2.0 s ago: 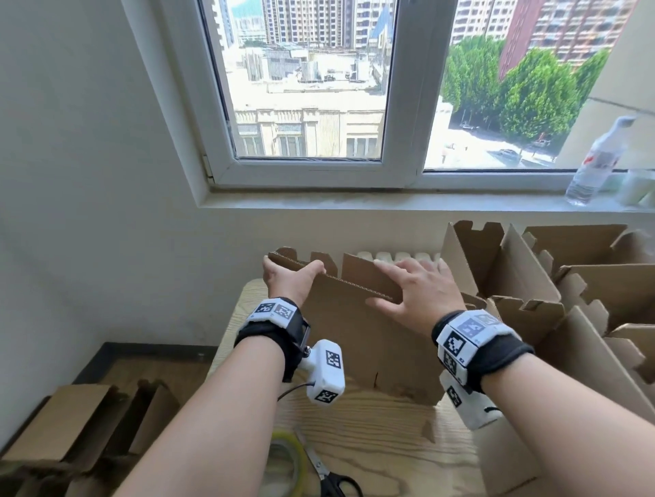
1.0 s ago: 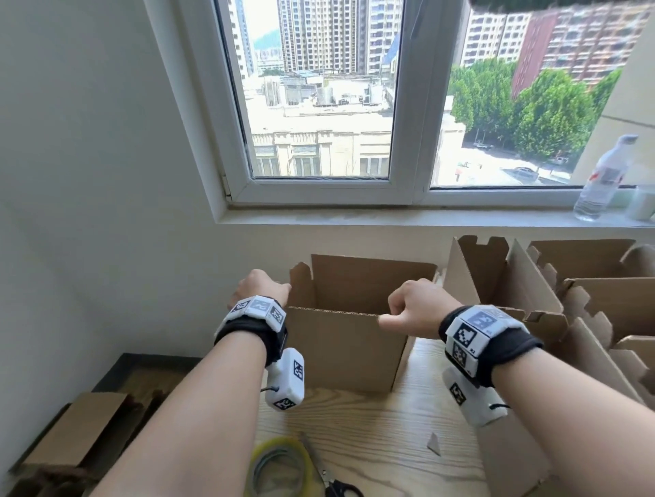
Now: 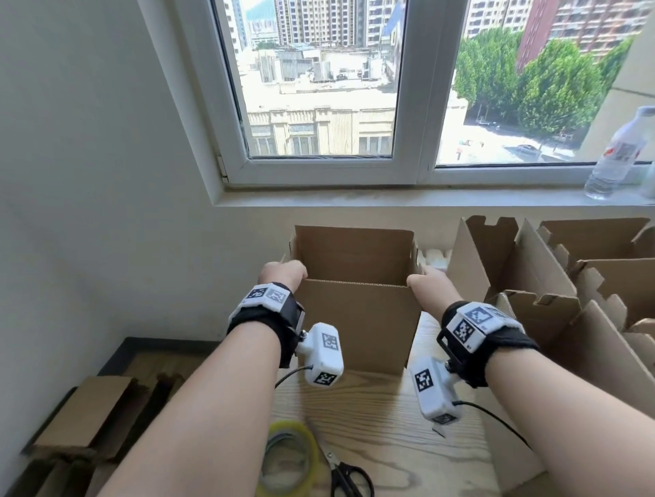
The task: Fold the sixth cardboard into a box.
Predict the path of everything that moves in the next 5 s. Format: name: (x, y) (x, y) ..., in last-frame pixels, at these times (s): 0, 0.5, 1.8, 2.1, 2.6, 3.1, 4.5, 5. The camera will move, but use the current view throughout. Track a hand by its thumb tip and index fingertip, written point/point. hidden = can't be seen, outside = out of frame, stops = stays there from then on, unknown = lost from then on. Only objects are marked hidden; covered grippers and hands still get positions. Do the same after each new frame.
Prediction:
brown cardboard box: (356, 302) (354, 301) (345, 289) (351, 315) (359, 307) (378, 345) (373, 339) (370, 342)
left hand: (304, 271)/(291, 273) (319, 261)/(311, 258) (292, 330)/(290, 323) (295, 295)/(293, 302) (269, 262)/(284, 247) (306, 293)/(309, 275) (317, 327)/(333, 290) (315, 320)/(318, 291)
right hand: (413, 284)/(407, 283) (398, 263)/(396, 275) (386, 304)/(389, 312) (404, 281)/(403, 304) (447, 244)/(435, 275) (400, 305)/(412, 301) (434, 293)/(435, 289) (421, 281)/(432, 297)

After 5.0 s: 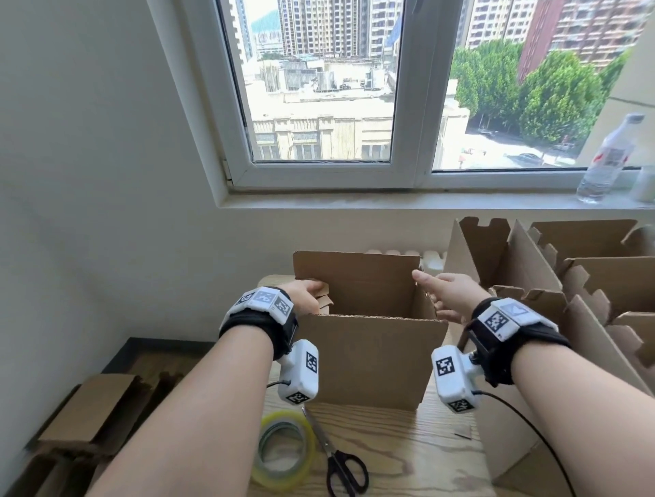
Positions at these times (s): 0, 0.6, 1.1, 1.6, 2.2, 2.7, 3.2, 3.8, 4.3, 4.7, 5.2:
brown cardboard box: (365, 332) (368, 332) (371, 334) (373, 337) (373, 337) (374, 334) (374, 334) (376, 344) (379, 344) stops
left hand: (313, 311)/(316, 285) (330, 318)/(327, 286) (339, 310)/(328, 297) (335, 303)/(323, 302) (309, 318)/(314, 285) (346, 315)/(327, 288) (335, 325)/(300, 253) (341, 301)/(320, 297) (330, 298)/(315, 304) (339, 287)/(310, 277) (340, 271)/(331, 264)
right hand: (413, 274)/(424, 290) (415, 302)/(406, 304) (411, 279)/(407, 299) (407, 298)/(420, 303) (431, 298)/(432, 287) (426, 284)/(426, 298) (417, 320)/(447, 256) (408, 311)/(421, 306) (417, 305)/(436, 286) (431, 295)/(430, 280) (419, 277)/(416, 269)

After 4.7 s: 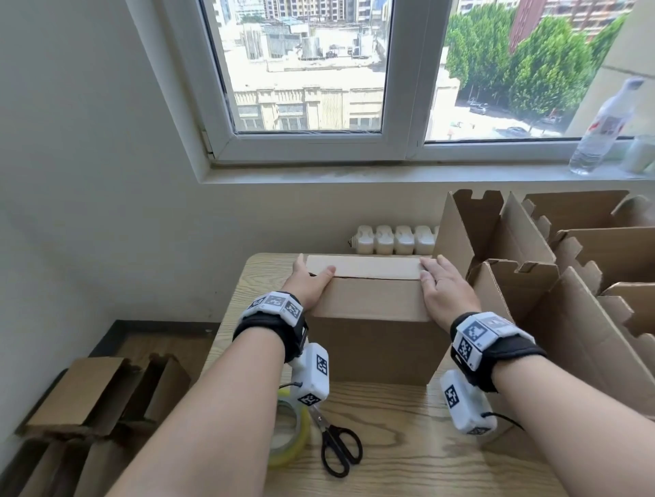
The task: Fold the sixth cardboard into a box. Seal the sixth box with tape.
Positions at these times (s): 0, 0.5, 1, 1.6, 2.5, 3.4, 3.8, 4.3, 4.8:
yellow tape roll: (278, 428) (278, 428) (278, 428) (278, 428) (265, 422) (275, 397) (281, 397) (279, 390) (299, 392)
left hand: (331, 265)/(299, 254) (331, 248)/(321, 241) (273, 256)/(280, 248) (199, 373)/(215, 370) (223, 435)/(244, 373) (245, 393)/(260, 364) (256, 395)/(267, 368) (254, 391)/(264, 344) (254, 359)/(266, 360)
right hand: (424, 271)/(423, 255) (414, 253)/(410, 244) (368, 260)/(360, 255) (265, 404)/(268, 406) (260, 414)/(256, 413) (261, 398)/(276, 395) (264, 385)/(261, 395) (257, 416)/(268, 402) (264, 391)/(283, 394)

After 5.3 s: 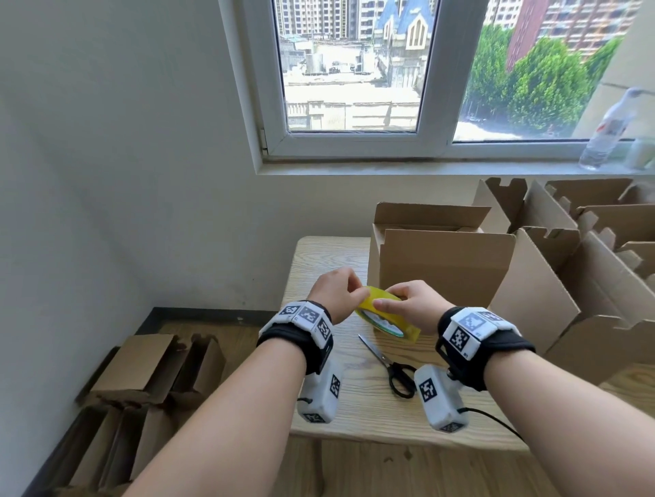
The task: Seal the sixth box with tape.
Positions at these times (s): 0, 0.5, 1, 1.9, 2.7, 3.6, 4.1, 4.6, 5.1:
brown cardboard box: (437, 261) (437, 261) (437, 261) (435, 271) (430, 276) (415, 277) stops
yellow tape roll: (387, 313) (387, 302) (388, 268) (413, 241) (424, 229) (425, 216) (416, 217) stops
left hand: (364, 287)/(359, 288) (368, 272)/(366, 277) (369, 237)/(371, 238) (388, 217)/(399, 219) (382, 225)/(388, 221) (372, 231)/(384, 232) (356, 236)/(363, 238) (370, 244)/(367, 253) (360, 240)/(366, 234)
right hand: (371, 302)/(377, 308) (371, 289)/(376, 293) (469, 240)/(455, 196) (442, 248)/(441, 227) (464, 248)/(451, 240) (440, 225)/(440, 213) (431, 222)/(436, 212) stops

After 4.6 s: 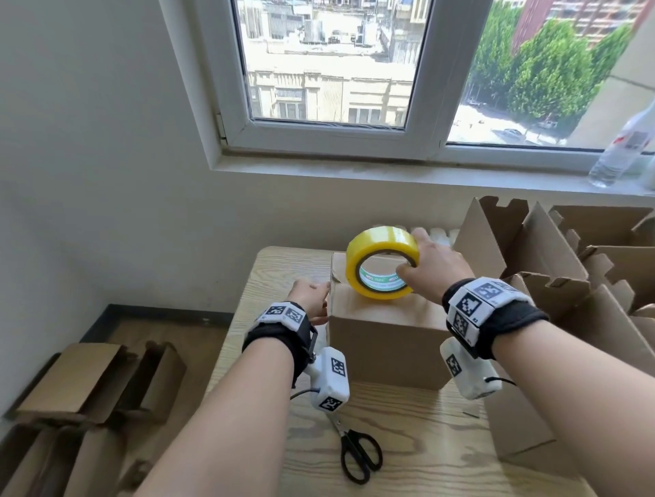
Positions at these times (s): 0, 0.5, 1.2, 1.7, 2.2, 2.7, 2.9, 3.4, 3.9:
yellow tape roll: (383, 263) (379, 263) (378, 263) (383, 260) (420, 266) (413, 267) (410, 268) (426, 260) (394, 263)
left hand: (331, 281)/(324, 296) (317, 277)/(325, 270) (357, 299)/(355, 263) (364, 295)/(360, 272) (362, 297)/(351, 254) (364, 269)/(357, 257) (360, 281)/(355, 259) (355, 277)/(349, 254) (346, 273)/(348, 259)
right hand: (403, 265)/(410, 252) (402, 265)/(409, 254) (401, 263)/(409, 251) (407, 259)/(404, 245) (447, 254)/(435, 244) (416, 243)/(403, 240) (409, 242)/(397, 239) (445, 269)/(451, 257) (409, 272)/(410, 276)

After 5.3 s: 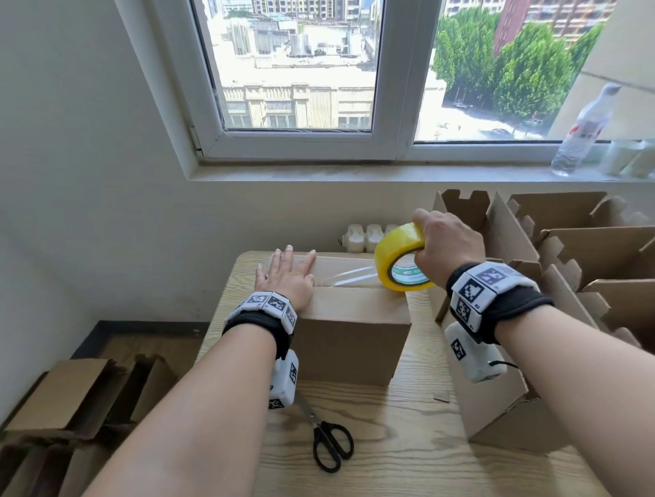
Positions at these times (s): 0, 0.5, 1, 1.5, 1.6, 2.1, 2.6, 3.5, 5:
brown cardboard box: (343, 320) (340, 319) (341, 320) (342, 319) (341, 320) (337, 315) (343, 317) (363, 301) (351, 302)
yellow tape roll: (407, 258) (423, 267) (440, 278) (439, 292) (436, 296) (422, 299) (423, 305) (415, 218) (356, 241)
left hand: (307, 273)/(311, 248) (305, 273)/(308, 248) (308, 273)/(310, 248) (307, 273)/(310, 249) (307, 273)/(310, 248) (381, 276)/(371, 250) (397, 331)/(395, 256) (375, 265)/(372, 219) (325, 285)/(305, 276)
right hand: (426, 244)/(419, 232) (436, 253)/(428, 242) (449, 260)/(434, 244) (449, 270)/(432, 261) (445, 275)/(431, 265) (425, 275)/(415, 266) (433, 280)/(422, 273) (436, 219)/(438, 212) (369, 234)/(381, 235)

